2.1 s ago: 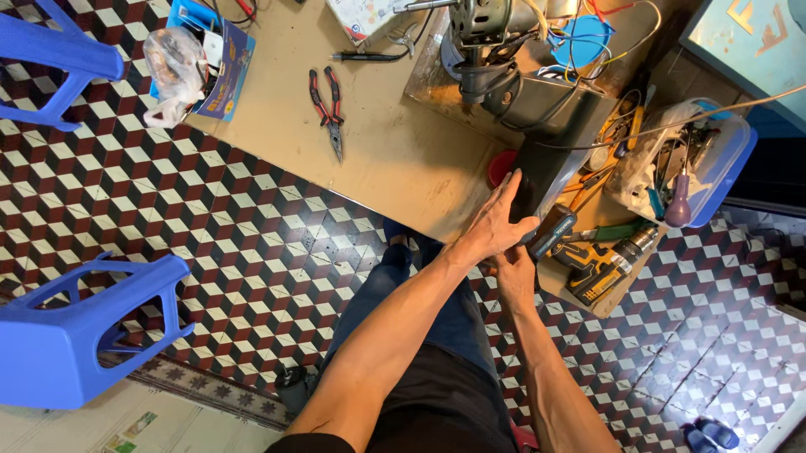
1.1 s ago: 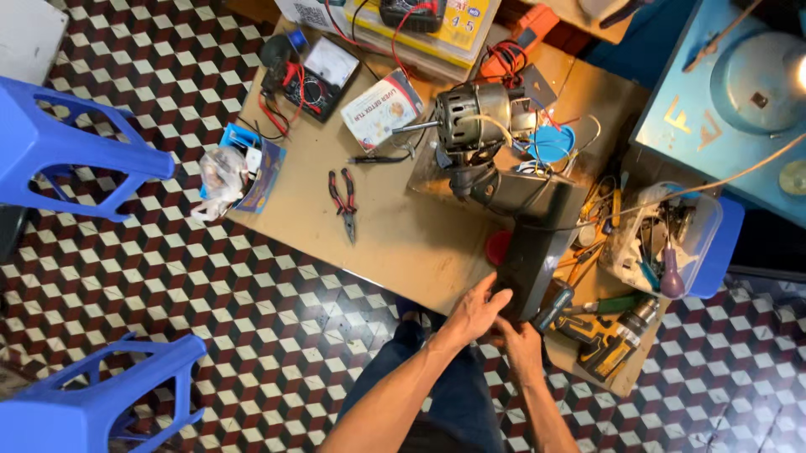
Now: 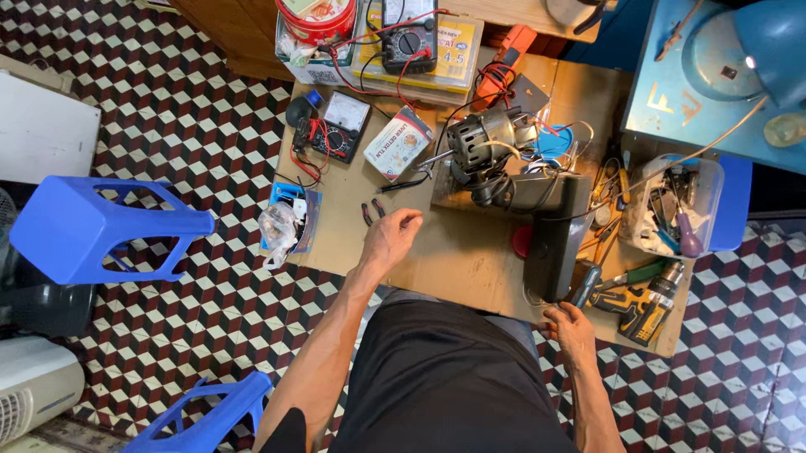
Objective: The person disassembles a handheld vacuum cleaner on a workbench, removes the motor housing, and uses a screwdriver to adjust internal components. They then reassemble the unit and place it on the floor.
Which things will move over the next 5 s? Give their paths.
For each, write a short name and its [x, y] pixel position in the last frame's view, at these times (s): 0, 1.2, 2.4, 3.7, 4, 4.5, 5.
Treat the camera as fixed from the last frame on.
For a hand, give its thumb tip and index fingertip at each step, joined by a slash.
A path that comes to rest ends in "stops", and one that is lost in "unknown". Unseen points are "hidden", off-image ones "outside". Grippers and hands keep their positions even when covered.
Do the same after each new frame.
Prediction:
dark fan body with exposed motor: [529, 195] [546, 199] [548, 201] stops
left hand: [418, 220]/[417, 214] [448, 172]/[442, 168] [443, 172]/[440, 168] [441, 171]/[441, 167] [445, 173]/[444, 160] [425, 157]/[428, 144] [417, 173]/[419, 163]
right hand: [550, 311]/[559, 302] [536, 332]/[539, 328] [530, 328]/[536, 325] stops

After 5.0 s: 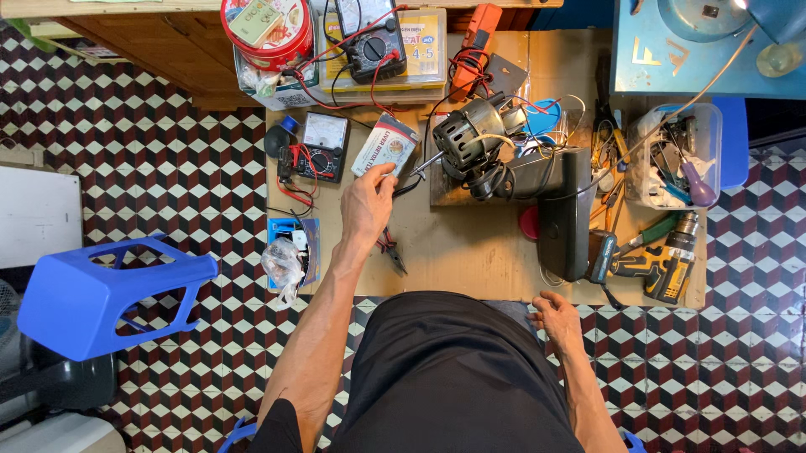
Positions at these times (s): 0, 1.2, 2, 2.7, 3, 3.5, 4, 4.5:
left hand: [391, 177]/[391, 166] [470, 267]/[467, 261] [517, 281]/[508, 264] [584, 261]/[565, 244] [580, 255]/[553, 239] [544, 248]/[564, 255] [541, 248]/[558, 257] [533, 252]/[551, 261]
right hand: [537, 300]/[541, 294] [568, 295]/[577, 285] [569, 295]/[583, 290] [563, 312]/[580, 289] [563, 302]/[557, 307] [599, 300]/[587, 303] [597, 308]/[597, 300] [586, 311]/[592, 314]

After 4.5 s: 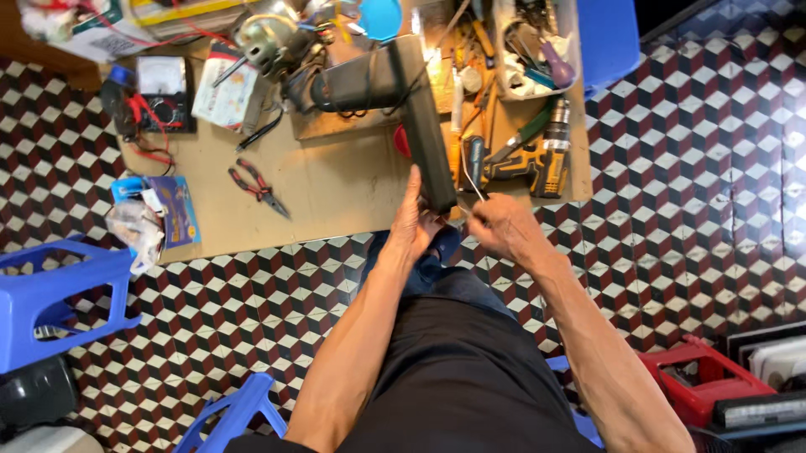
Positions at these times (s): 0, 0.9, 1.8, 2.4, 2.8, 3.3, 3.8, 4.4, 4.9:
dark fan body with exposed motor: [365, 82] [373, 83] [378, 83] [364, 72] [377, 77] [370, 66] [349, 59] stops
left hand: [412, 170]/[439, 178] [428, 175]/[443, 186] [430, 168]/[452, 180] [436, 156]/[453, 167] [453, 202]/[441, 152] [458, 184]/[447, 136] [452, 153]/[440, 150] [450, 159]/[439, 153] [453, 161]/[433, 153]
right hand: [472, 220]/[479, 222] [464, 236]/[462, 237] [459, 245]/[458, 245] [477, 225]/[472, 232] [482, 218]/[474, 224] [478, 213]/[477, 220] [473, 209]/[467, 217] [478, 219]/[472, 224] [476, 229]/[472, 236]

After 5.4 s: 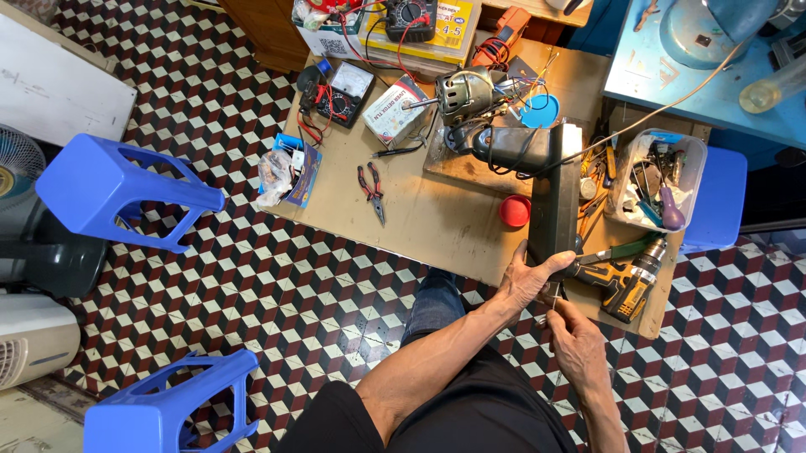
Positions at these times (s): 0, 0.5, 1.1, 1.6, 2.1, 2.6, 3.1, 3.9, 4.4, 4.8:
dark fan body with exposed motor: [521, 150] [522, 151] [522, 150] [582, 212] [527, 154] [522, 151] [523, 151] [538, 180] [540, 186] [542, 186]
left hand: [567, 259]/[526, 244] [568, 262]/[544, 246] [566, 263]/[525, 245] [564, 267]/[551, 256] [560, 259]/[542, 249] [562, 259]/[526, 245] [560, 258]/[523, 245] [450, 195]/[443, 199] [427, 150]/[418, 159] [427, 153]/[419, 157]
right hand: [553, 313]/[548, 301] [552, 315]/[547, 309] [560, 318]/[558, 316] [557, 315]/[547, 306] [554, 320]/[539, 324] [553, 300]/[542, 296] [551, 297]/[538, 296] [595, 331]/[586, 326] [595, 341]/[583, 335] [598, 343]/[588, 338]

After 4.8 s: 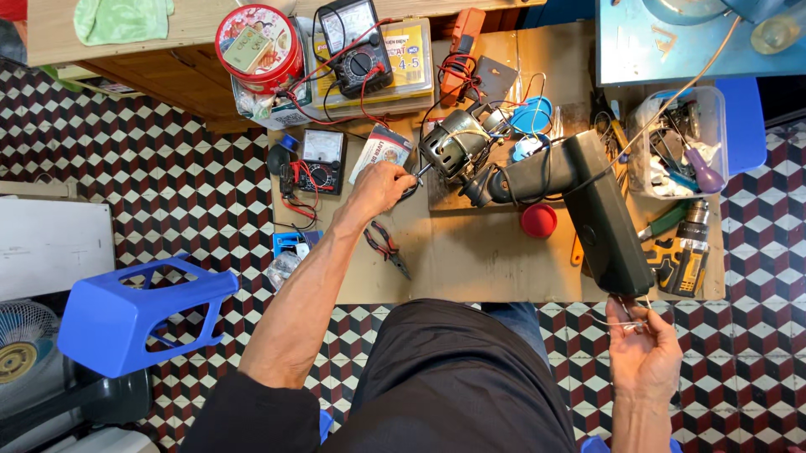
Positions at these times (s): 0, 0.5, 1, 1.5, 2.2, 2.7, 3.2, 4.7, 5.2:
dark fan body with exposed motor: [544, 174] [546, 175] [548, 176] [547, 180] [536, 182] [535, 186] [536, 184] [534, 186] [525, 188]
right hand: [657, 314]/[645, 312] [655, 315]/[648, 315] [654, 314]/[644, 312] [636, 306]/[626, 305] [596, 289]/[588, 290] [602, 300]/[602, 300] [599, 301]/[606, 298] [589, 294]/[592, 283] outside

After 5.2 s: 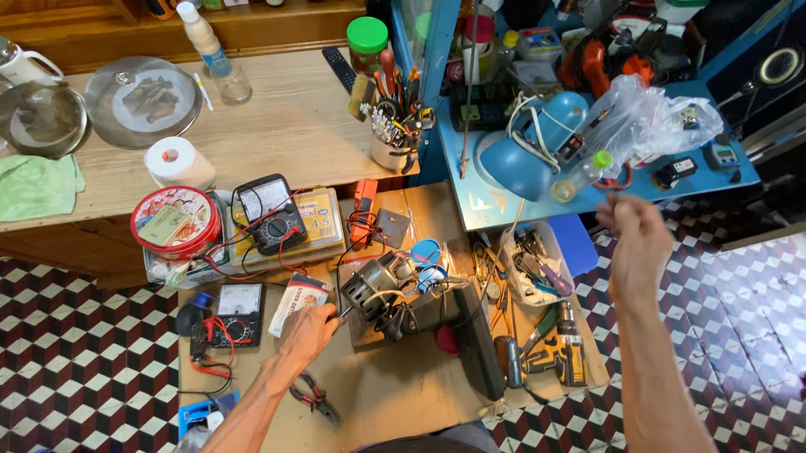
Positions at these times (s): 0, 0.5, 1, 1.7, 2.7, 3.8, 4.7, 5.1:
dark fan body with exposed motor: [426, 312] [413, 332] [414, 336] [409, 332] [425, 309] [409, 334] [402, 342] [401, 337]
long power cord with plug: [516, 220] [516, 220] [511, 113] [528, 102] [516, 387] stops
left hand: [340, 320]/[329, 323] [319, 347]/[308, 348] [315, 357]/[306, 354] [312, 358]/[306, 358] [336, 320]/[329, 319] [317, 356]/[308, 351] [325, 362]/[310, 322] [373, 325]/[347, 300]
right hand: [624, 204]/[614, 199] [515, 81]/[509, 72] [473, 104]/[498, 112] [493, 74]/[484, 71] [543, 286]/[533, 252] [437, 338]/[460, 310] [439, 346]/[448, 318] [435, 348]/[442, 316]

